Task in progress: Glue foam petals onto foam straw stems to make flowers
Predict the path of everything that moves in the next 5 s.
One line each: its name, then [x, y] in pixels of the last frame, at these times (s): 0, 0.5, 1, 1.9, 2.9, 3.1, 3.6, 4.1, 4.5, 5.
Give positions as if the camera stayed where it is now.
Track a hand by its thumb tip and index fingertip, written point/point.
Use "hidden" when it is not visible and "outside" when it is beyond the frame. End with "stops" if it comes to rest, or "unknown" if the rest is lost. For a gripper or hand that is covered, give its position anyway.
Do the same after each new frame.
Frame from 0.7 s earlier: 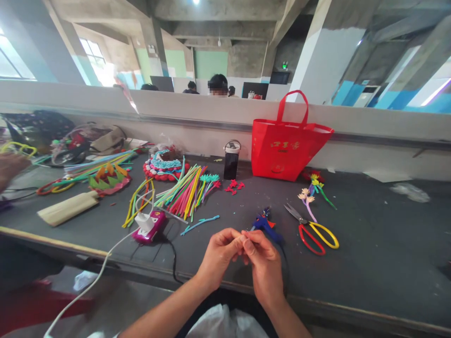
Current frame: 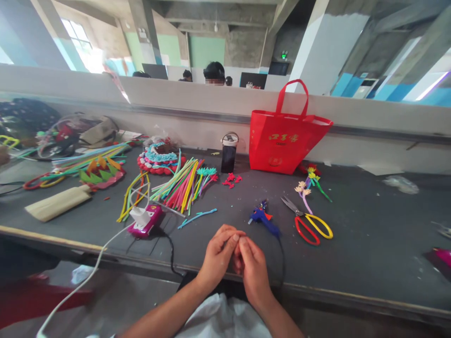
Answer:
blue hot glue gun: [262, 217] [261, 215] [283, 214] [284, 218] [294, 225] [287, 227] [286, 228] stops
left hand: [237, 235]/[244, 238] [242, 209]/[236, 197] [264, 231]/[260, 210] [267, 212]/[262, 197] [266, 205]/[266, 205] [262, 202]/[266, 204] [262, 201]/[266, 202] unknown
right hand: [241, 241]/[237, 254] [263, 224]/[269, 213] [285, 227]/[288, 216] [289, 231]/[290, 220] [305, 234]/[301, 225] [301, 236]/[296, 229] [300, 237]/[295, 230] [299, 237]/[295, 229] [299, 239]/[296, 230] [272, 205]/[271, 205]

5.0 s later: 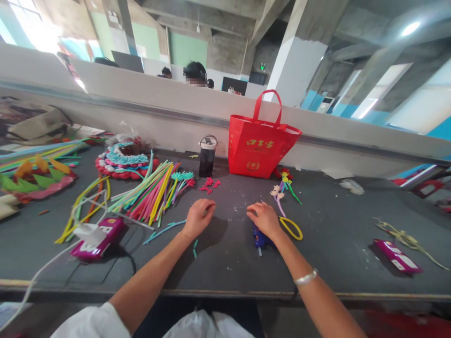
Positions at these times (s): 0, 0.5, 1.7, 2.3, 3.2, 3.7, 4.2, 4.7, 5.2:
left hand: [214, 207]/[216, 208] [215, 212]/[218, 213] [211, 211]/[215, 212] [211, 210]/[215, 211] [212, 211]/[216, 212] [211, 212]/[215, 212] [200, 205]/[201, 204] [175, 249]/[177, 249] [183, 265]/[182, 275]

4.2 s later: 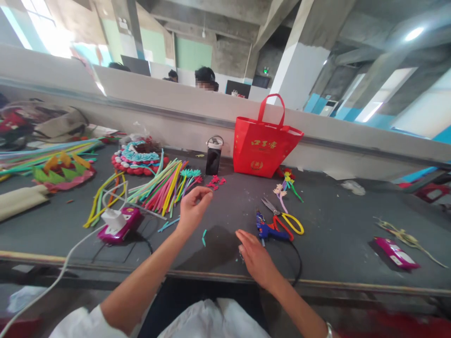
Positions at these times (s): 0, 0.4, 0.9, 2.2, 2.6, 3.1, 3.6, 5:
light blue foam stem: [170, 224] [170, 224] [170, 224] [204, 214] [203, 231] stops
small teal foam piece: [204, 233] [204, 233] [204, 233] [204, 233] [204, 233] [204, 233] [205, 236] [209, 197]
small teal foam piece: [204, 241] [204, 241] [204, 241] [204, 241] [204, 241] [204, 241] [206, 241] [210, 201]
small teal foam piece: [164, 224] [164, 224] [164, 224] [164, 224] [164, 224] hidden hidden [205, 196]
left hand: [211, 195]/[211, 195] [187, 234]/[189, 234] [196, 247]/[194, 256] [199, 224]/[199, 231] [190, 224]/[193, 226] [182, 219]/[188, 220] [162, 227]/[171, 222] [206, 198]/[205, 190]
right hand: [243, 251]/[235, 237] [264, 307]/[247, 298] unknown

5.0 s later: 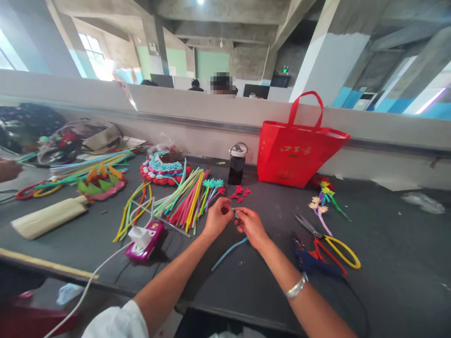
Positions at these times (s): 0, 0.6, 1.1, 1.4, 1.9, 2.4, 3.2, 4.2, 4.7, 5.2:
blue hot glue gun: [308, 259] [308, 259] [308, 259] [308, 259] [308, 259] [304, 256] [331, 245] [260, 215] stops
light blue foam stem: [229, 252] [229, 252] [229, 252] [224, 254] [238, 233] [228, 232] [226, 231] [226, 220] stops
small teal foam piece: [236, 216] [228, 209] [229, 207] [229, 207] [229, 207] [229, 207] hidden hidden hidden hidden
left hand: [232, 212]/[231, 203] [224, 208]/[226, 206] [224, 203]/[224, 206] [245, 236]/[242, 235] [252, 220]/[248, 220] [243, 214]/[240, 215] [238, 210]/[235, 213] [234, 198]/[231, 204] stops
right hand: [234, 209]/[231, 212] [233, 200]/[230, 201] [253, 214]/[257, 227] [293, 252]/[286, 247] [330, 280]/[320, 254] [320, 271]/[311, 251] [319, 252]/[319, 245] [255, 221]/[251, 219] [254, 222]/[251, 222] [254, 221]/[251, 225]

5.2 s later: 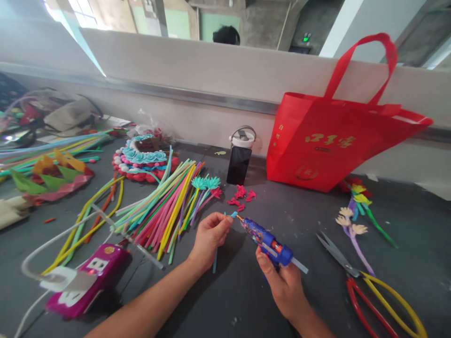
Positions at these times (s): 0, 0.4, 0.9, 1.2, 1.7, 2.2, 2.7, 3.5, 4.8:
blue hot glue gun: [268, 244] [266, 242] [266, 241] [266, 240] [266, 240] [266, 241] [271, 243] [256, 266] [257, 268]
left hand: [233, 218]/[228, 225] [234, 219]/[228, 225] [234, 219]/[228, 226] [235, 219]/[228, 226] [235, 220]/[228, 226] [234, 219]/[228, 226] [230, 217]/[225, 224] [224, 219]/[222, 221] [231, 221]/[228, 225]
right hand: [260, 257]/[254, 258] [259, 255]/[255, 258] [260, 254]/[256, 257] [260, 254]/[256, 258] [260, 253]/[257, 259] [260, 253]/[258, 259] [260, 250]/[263, 249] [263, 274]/[267, 264] [255, 216]/[251, 209]

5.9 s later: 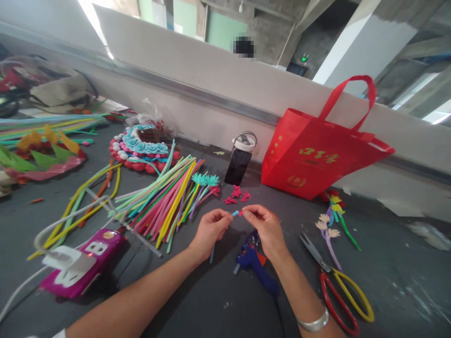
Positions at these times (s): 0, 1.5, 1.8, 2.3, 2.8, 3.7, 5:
blue hot glue gun: [252, 259] [252, 259] [252, 259] [252, 259] [252, 259] [252, 259] [267, 240]
small red foam petal: [241, 213] [240, 214] [240, 214] [240, 215] [240, 213] [239, 213] [234, 207]
right hand: [245, 212]/[244, 211] [244, 212]/[242, 212] [243, 212]/[242, 213] [243, 212]/[242, 215] [248, 210]/[245, 206] [251, 209]/[248, 204] [257, 249]/[253, 246]

